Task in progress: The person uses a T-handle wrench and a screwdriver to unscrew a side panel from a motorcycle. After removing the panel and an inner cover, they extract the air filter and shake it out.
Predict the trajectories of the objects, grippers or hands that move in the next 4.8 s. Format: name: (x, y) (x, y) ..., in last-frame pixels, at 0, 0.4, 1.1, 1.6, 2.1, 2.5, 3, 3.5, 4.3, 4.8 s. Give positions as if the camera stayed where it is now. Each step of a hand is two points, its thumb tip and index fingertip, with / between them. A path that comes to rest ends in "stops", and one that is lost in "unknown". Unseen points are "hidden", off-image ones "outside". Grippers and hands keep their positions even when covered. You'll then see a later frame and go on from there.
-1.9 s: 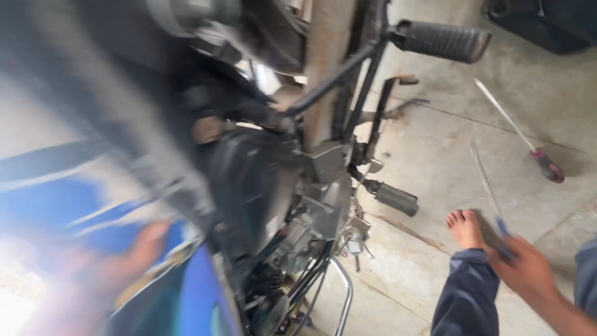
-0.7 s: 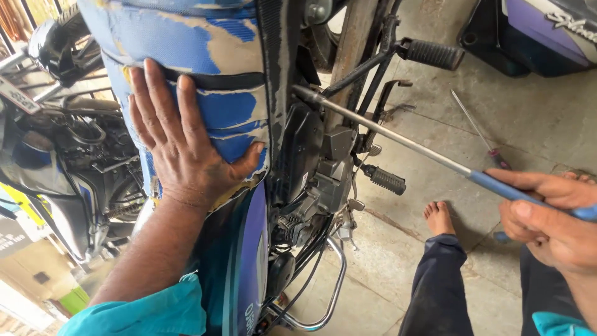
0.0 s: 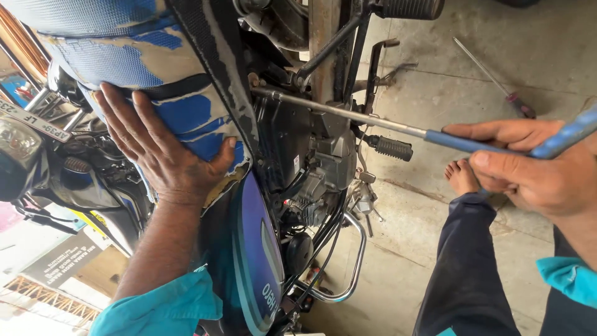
blue T-handle wrench: (424, 134) (424, 139) (430, 98) (420, 89) (420, 97) (432, 59) (417, 80) (418, 80) (418, 81) (428, 84)
left hand: (231, 137)/(138, 100) (230, 136)/(140, 98) (226, 135)/(135, 93) (226, 134)/(130, 92) (221, 136)/(116, 98) (213, 129)/(106, 87) (221, 135)/(122, 96) (223, 133)/(126, 91) stops
right hand: (479, 160)/(452, 141) (481, 165)/(453, 143) (511, 91)/(538, 105) (504, 83)/(594, 8) (532, 72)/(538, 81) (582, 119)/(575, 66) (513, 47)/(523, 45) (570, 93)/(534, 55) (582, 120)/outside (510, 98)/(519, 72)

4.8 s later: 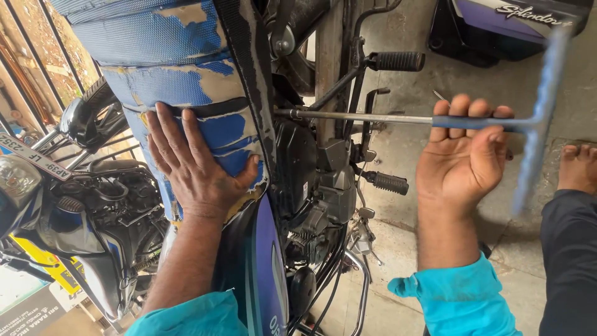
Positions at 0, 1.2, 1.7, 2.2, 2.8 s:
blue T-handle wrench: (429, 120) (428, 128) (432, 122) (437, 121) (434, 138)
right hand: (496, 132)/(500, 113) (480, 136)/(502, 114) (485, 135)/(493, 126) (487, 129)/(498, 124) (488, 142)/(483, 141)

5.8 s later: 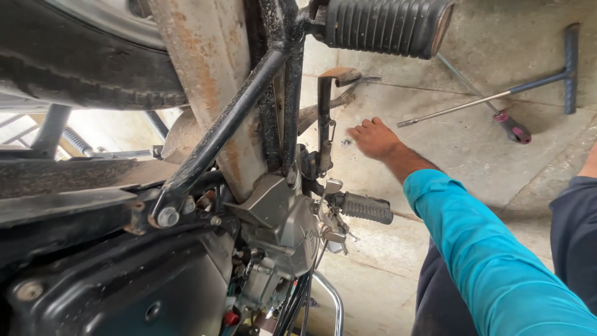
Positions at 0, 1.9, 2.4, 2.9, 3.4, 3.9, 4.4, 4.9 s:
screwdriver with purple and black handle: (485, 101) outside outside outside outside outside outside outside
right hand: (360, 142)/(353, 135) outside outside outside outside outside outside outside

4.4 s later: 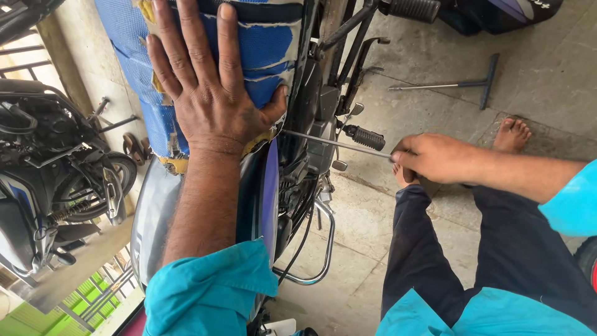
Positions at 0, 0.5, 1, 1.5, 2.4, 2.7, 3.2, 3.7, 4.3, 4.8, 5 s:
screwdriver with purple and black handle: (387, 157) (388, 159) (388, 154) (390, 141) (404, 164) (402, 161) (389, 155) (386, 157) (386, 157) (387, 156) (391, 150)
right hand: (396, 165)/(399, 161) (388, 167)/(397, 163) (388, 162)/(390, 157) (387, 144)/(387, 142) (377, 155)/(376, 170) (378, 173)/(389, 155) (364, 159)/(374, 155) (355, 159)/(367, 157) (349, 154)/(359, 150) (342, 148)/(356, 145) (345, 146)/(357, 144)

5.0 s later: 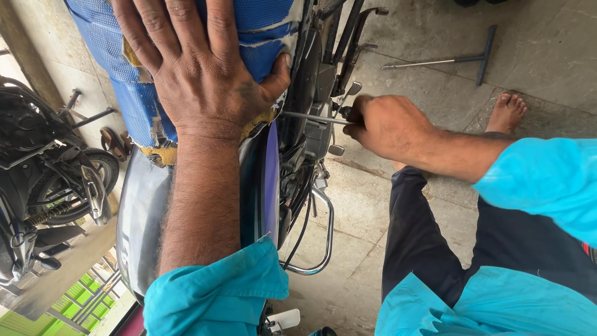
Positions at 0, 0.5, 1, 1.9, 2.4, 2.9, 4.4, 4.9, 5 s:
screwdriver with purple and black handle: (396, 130) (403, 129) (406, 127) (407, 138) (380, 126) (342, 116) (465, 129) (442, 139) (440, 132)
left hand: (275, 59)/outside (273, 60)/outside (275, 62)/outside (277, 60)/outside (275, 62)/outside (273, 65)/outside (259, 84)/outside (264, 101)/outside (278, 88)/outside
right hand: (346, 128)/(359, 125) (337, 125)/(353, 121) (329, 124)/(345, 123) (325, 125)/(340, 112) (334, 121)/(336, 107) (287, 125)/(292, 111) (446, 132)/(440, 137) (442, 142)/(439, 147) (440, 127)/(435, 137)

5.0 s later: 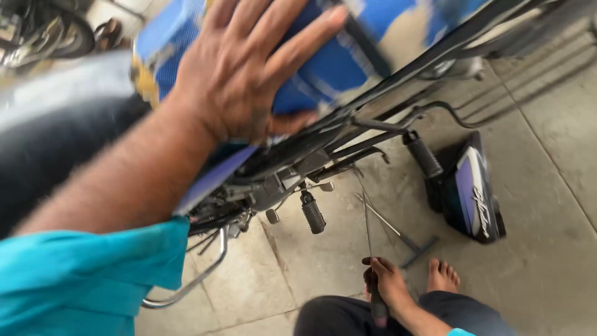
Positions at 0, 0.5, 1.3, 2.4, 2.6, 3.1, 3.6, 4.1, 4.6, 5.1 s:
screwdriver with purple and black handle: (371, 261) (394, 242) (407, 217) (400, 206) (398, 210) (402, 208) (400, 212) (410, 212) (409, 198) (416, 186)
left hand: (303, 114)/(333, 10) (353, 70)/(312, 47) (357, 153)/(356, 141) (354, 143)/(354, 141) (345, 145)/(352, 141) (339, 129)/(348, 130) (331, 163)/(337, 158) (302, 163)/(298, 166) (309, 169)/(297, 173) (370, 128)/(369, 115)
right hand: (375, 258)/(365, 261) (395, 242)/(391, 249) (412, 217)/(396, 219) (389, 193)/(384, 196) (394, 198)/(386, 201) (392, 196)/(385, 197) (391, 209)/(385, 211) (386, 202)/(382, 207) (396, 183)/(387, 189) (404, 166)/(391, 172)

